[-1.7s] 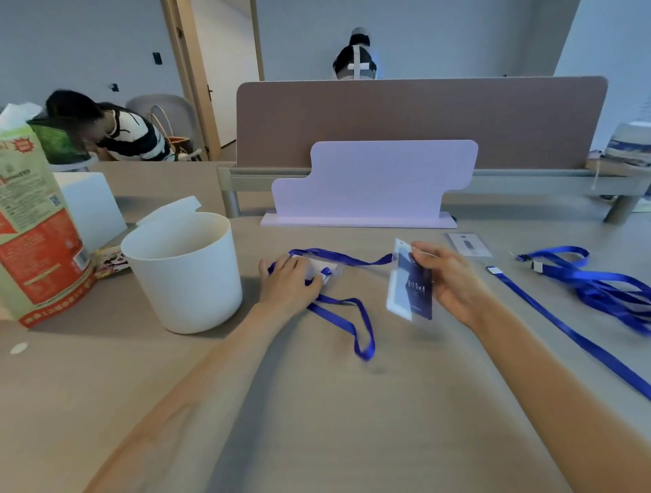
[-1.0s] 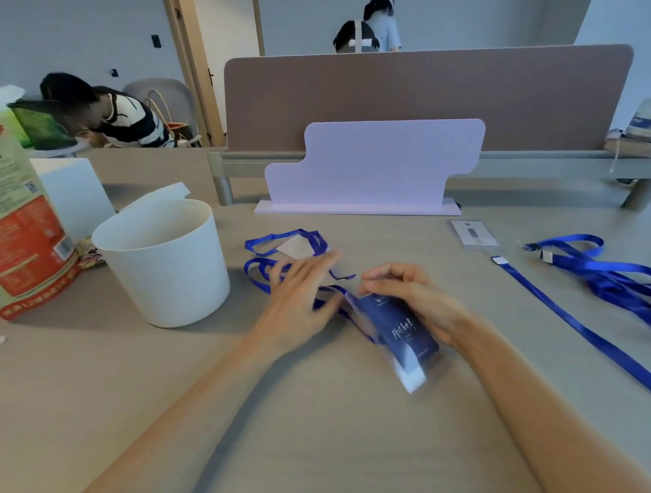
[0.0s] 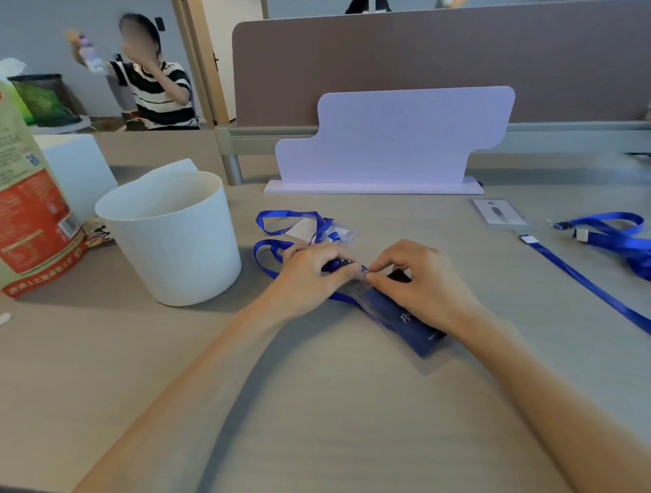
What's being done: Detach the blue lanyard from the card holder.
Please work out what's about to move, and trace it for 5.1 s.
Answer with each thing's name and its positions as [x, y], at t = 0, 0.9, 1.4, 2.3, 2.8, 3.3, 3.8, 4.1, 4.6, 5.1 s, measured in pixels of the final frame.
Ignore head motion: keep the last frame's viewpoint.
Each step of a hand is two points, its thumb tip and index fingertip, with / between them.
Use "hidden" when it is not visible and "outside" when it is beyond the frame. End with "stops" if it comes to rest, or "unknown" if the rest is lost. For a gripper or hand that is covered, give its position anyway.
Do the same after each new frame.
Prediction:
clear card holder with blue card: [409, 321] [411, 321] [370, 299] [394, 276] [374, 257] [368, 284] [367, 278] [430, 269] [370, 283] [379, 277]
left hand: [361, 263]/[366, 270] [363, 265]/[369, 275] [360, 263]/[367, 273] [341, 253]/[340, 247] [342, 259]/[339, 286] [344, 265]/[344, 266] [352, 263]/[349, 263] [352, 275]/[353, 284] [359, 267]/[360, 276] [355, 266]/[359, 278]
right hand: [369, 275]/[370, 277] [363, 275]/[370, 279] [363, 273]/[368, 277] [382, 254]/[383, 232] [402, 273]/[395, 273] [344, 289]/[339, 290] [351, 280]/[351, 282] [355, 279]/[357, 280] [359, 275]/[358, 278] [361, 274]/[369, 276]

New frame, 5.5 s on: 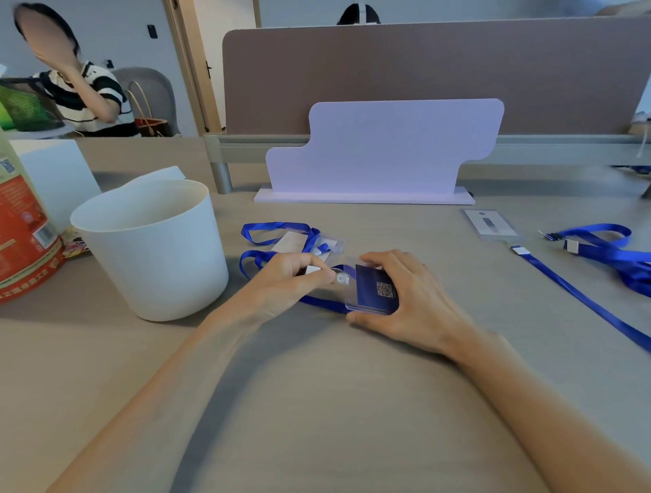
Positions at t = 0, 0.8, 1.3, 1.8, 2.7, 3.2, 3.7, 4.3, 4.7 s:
clear card holder with blue card: [373, 290] [365, 284] [370, 279] [407, 271] [426, 286] stops
blue lanyard: [287, 227] [285, 232] [285, 226] [285, 223] [285, 222] [326, 236] [328, 221] [264, 187] [107, 170]
left hand: [337, 271]/[333, 286] [335, 268]/[315, 283] [333, 271]/[320, 287] [337, 265]/[326, 277] [339, 255]/[331, 275] [274, 252]/[281, 255] [315, 192]/[345, 170] [233, 162]/[268, 149] [83, 173]/[119, 157]
right hand: [348, 318]/[358, 258] [336, 318]/[355, 245] [340, 306]/[362, 240] [376, 279]/[401, 245] [353, 256]/[346, 260] [424, 217]/[412, 208] [362, 244]/[370, 217] [322, 190]/[304, 200] [184, 152]/[169, 162]

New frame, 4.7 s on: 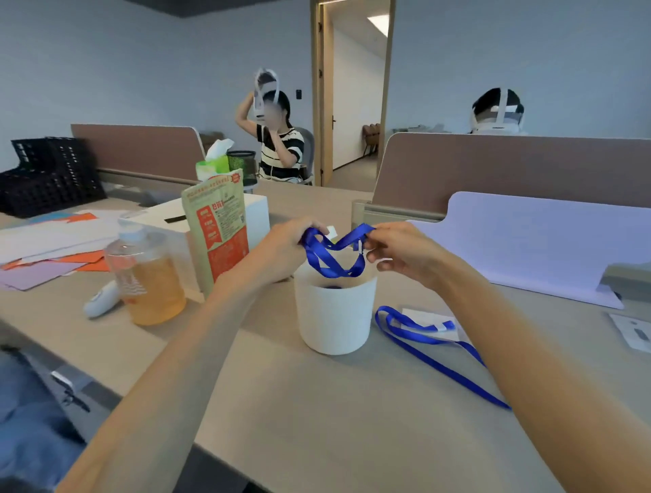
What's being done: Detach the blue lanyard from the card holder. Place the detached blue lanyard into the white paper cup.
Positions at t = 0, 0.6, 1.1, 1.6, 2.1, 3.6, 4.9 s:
clear card holder with blue card: [557, 387] [557, 387] [557, 387] [557, 387] [557, 387] [557, 387] [567, 411]
blue lanyard: [334, 252] [312, 262] [295, 270] stops
blue lanyard: outside outside outside outside outside outside [482, 368]
left hand: [304, 243]/[326, 235] [332, 233]/[344, 225] [492, 288]/[515, 281] outside outside outside [477, 328]/[476, 337]
right hand: [370, 238]/[360, 244] [372, 226]/[366, 218] [536, 291]/[533, 272] outside outside outside [540, 397]/[553, 349]

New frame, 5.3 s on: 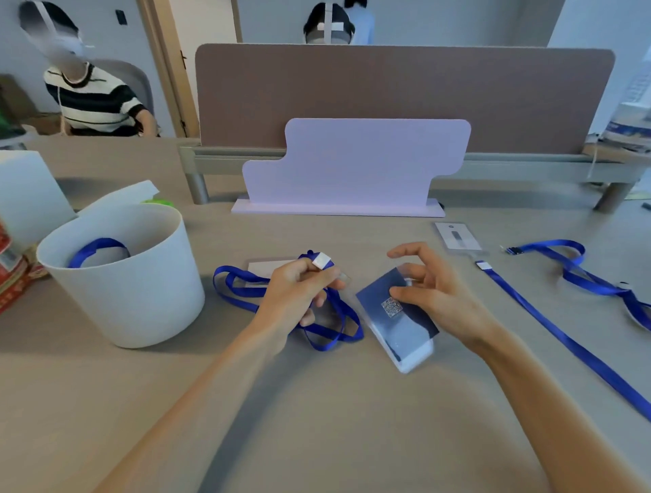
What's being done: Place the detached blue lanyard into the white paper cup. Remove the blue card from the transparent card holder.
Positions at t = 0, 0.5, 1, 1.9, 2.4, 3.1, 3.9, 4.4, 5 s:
clear card holder with blue card: [398, 317] [401, 341] [396, 347] [389, 339] [382, 321] [380, 320] [381, 316] stops
blue lanyard: [334, 310] [332, 316] [328, 309] [331, 333] [326, 334] [327, 334] [329, 335] stops
left hand: [335, 269]/[335, 278] [343, 270]/[336, 283] [333, 271]/[293, 268] [334, 300]/[330, 314] [323, 296]/[327, 313] [327, 291]/[334, 308] [351, 303]/[348, 316] [349, 307]/[348, 322] [345, 310]/[348, 320]
right hand: [397, 293]/[389, 261] [359, 290]/[357, 287] [369, 283]/[366, 293] [366, 300]/[362, 273] [370, 291]/[350, 262] [371, 289]/[352, 264] [372, 292]/[354, 271] [353, 313]/[347, 279] [349, 310]/[353, 277]

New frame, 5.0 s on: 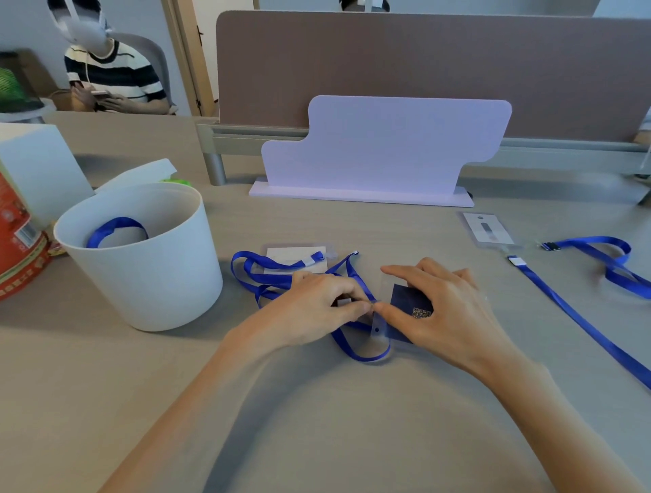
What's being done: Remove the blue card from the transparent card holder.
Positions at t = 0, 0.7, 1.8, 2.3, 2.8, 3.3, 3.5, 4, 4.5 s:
clear card holder with blue card: [409, 308] [408, 309] [404, 307] [405, 281] [473, 203] [497, 150] [516, 156] [495, 140] [468, 156]
blue lanyard: [352, 333] [356, 333] [363, 325] [362, 310] [373, 313] [504, 337] [527, 353] [513, 341] [601, 318]
left hand: [371, 303]/[374, 314] [370, 302]/[373, 314] [369, 304]/[370, 312] [346, 278]/[357, 288] [436, 234]/[422, 238] [504, 178]/[485, 188] [522, 178]/[502, 184] [500, 167]/[482, 177] [476, 180]/[465, 184]
right hand: [376, 304]/[381, 269] [378, 304]/[378, 273] [372, 297]/[378, 274] [438, 274]/[441, 253] [542, 193]/[503, 192] [531, 260]/[503, 260] [532, 241]/[523, 246] [548, 263]/[511, 258] [623, 279]/[577, 255]

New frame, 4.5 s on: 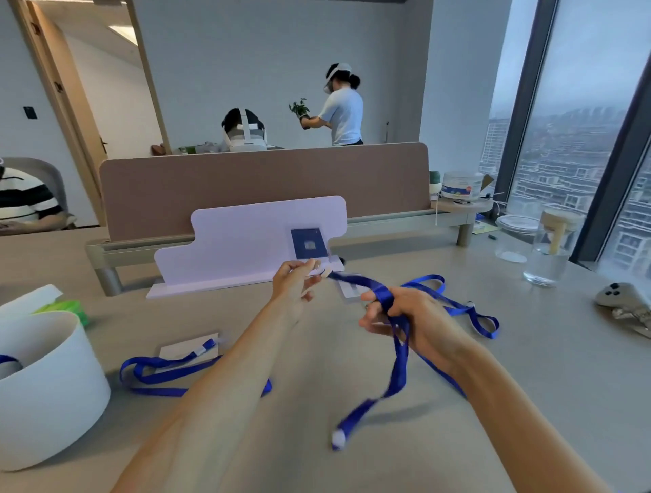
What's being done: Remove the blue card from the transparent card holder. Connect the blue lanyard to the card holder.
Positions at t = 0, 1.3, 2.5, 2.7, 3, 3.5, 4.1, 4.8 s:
clear card holder with blue card: [309, 244] [324, 290] stops
blue lanyard: [397, 341] [413, 399] [409, 368] [411, 372] [420, 372] [414, 378] [373, 349] [373, 349]
blue lanyard: [168, 375] [168, 375] [168, 375] [168, 375] [168, 375] [168, 375] [168, 375] [193, 400]
left hand: [315, 261]/[308, 265] [335, 311]/[334, 299] [365, 331]/[367, 316] [365, 340]/[364, 324] [362, 342]/[360, 325] [362, 342]/[362, 321] [296, 370]/[310, 362] [175, 372]/[183, 348]
right hand: [390, 313]/[361, 304] [363, 335]/[360, 358] [418, 352]/[417, 374] [418, 364]/[419, 391] [449, 387]/[438, 398] [546, 430]/[531, 432] [329, 359]/[325, 355] [215, 366]/[200, 345]

